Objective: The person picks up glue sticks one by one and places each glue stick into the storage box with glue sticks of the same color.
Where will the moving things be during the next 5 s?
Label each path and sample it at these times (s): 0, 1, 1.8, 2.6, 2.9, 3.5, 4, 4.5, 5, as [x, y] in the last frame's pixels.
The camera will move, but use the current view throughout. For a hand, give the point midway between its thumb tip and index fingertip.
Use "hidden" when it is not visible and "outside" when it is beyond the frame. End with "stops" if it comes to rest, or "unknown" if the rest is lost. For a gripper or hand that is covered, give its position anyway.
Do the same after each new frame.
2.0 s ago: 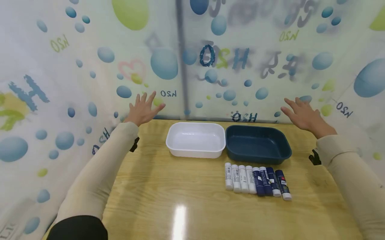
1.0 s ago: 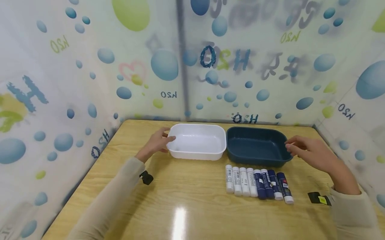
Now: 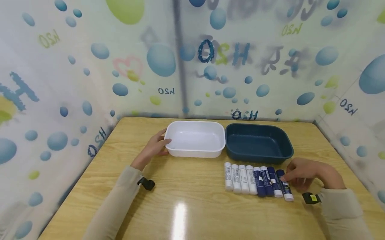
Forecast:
dark blue glue stick with red-marked label: [285, 185] [288, 186] [296, 183] [302, 169] [300, 166] [295, 153] [287, 148] [285, 141] [286, 136]
right hand: [282, 181] [282, 181] [289, 179] [293, 167] [291, 163] [289, 150] [282, 144] [280, 138] [283, 133]

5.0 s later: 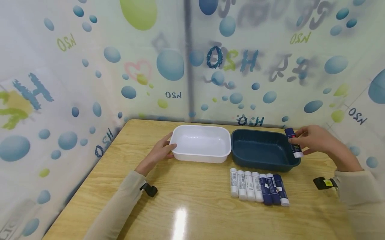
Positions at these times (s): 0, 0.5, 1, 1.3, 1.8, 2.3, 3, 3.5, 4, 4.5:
dark blue glue stick with red-marked label: [294, 143] [293, 139] [291, 138] [289, 138] [290, 137] [288, 139] [286, 149] [284, 153] [284, 156] [283, 157]
right hand: [290, 139] [288, 131] [284, 130] [284, 130] [283, 130] [281, 131] [279, 139] [277, 143] [277, 145] [276, 150]

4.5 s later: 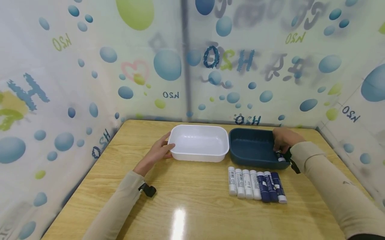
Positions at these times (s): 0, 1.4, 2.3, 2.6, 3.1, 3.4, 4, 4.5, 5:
dark blue glue stick: [279, 187] [279, 187] [279, 187] [279, 187] [281, 189] [283, 189] [286, 190] [289, 190] [293, 190]
right hand: [273, 148] [270, 161] [274, 175] [274, 177] [272, 181] [273, 182] [275, 184] [278, 186] [281, 186]

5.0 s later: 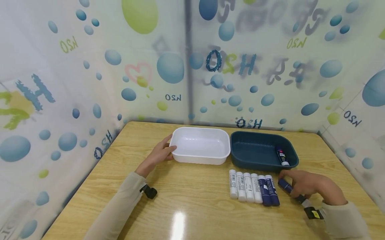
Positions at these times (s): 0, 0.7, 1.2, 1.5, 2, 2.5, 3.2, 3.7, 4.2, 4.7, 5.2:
dark blue glue stick: [294, 193] [295, 189] [288, 177] [284, 163] [277, 138] [273, 133] [276, 145] [275, 151] [275, 153] stops
right hand: [282, 189] [282, 183] [274, 170] [271, 155] [265, 131] [265, 126] [269, 138] [269, 143] stops

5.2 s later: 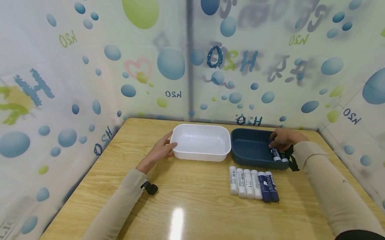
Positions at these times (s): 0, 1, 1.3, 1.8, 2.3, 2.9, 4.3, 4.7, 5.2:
right hand: [267, 142] [270, 143] [271, 140] [273, 140] [269, 149] [269, 168] [265, 177] [263, 179] [265, 181]

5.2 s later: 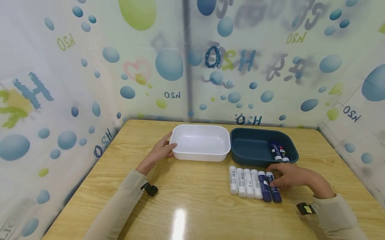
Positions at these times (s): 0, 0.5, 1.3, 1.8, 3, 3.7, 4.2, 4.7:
dark blue glue stick: [274, 187] [276, 188] [277, 188] [278, 188] [283, 186] [287, 182] [285, 175] [288, 168]
right hand: [265, 181] [267, 181] [267, 181] [266, 181] [271, 180] [274, 175] [272, 169] [276, 161]

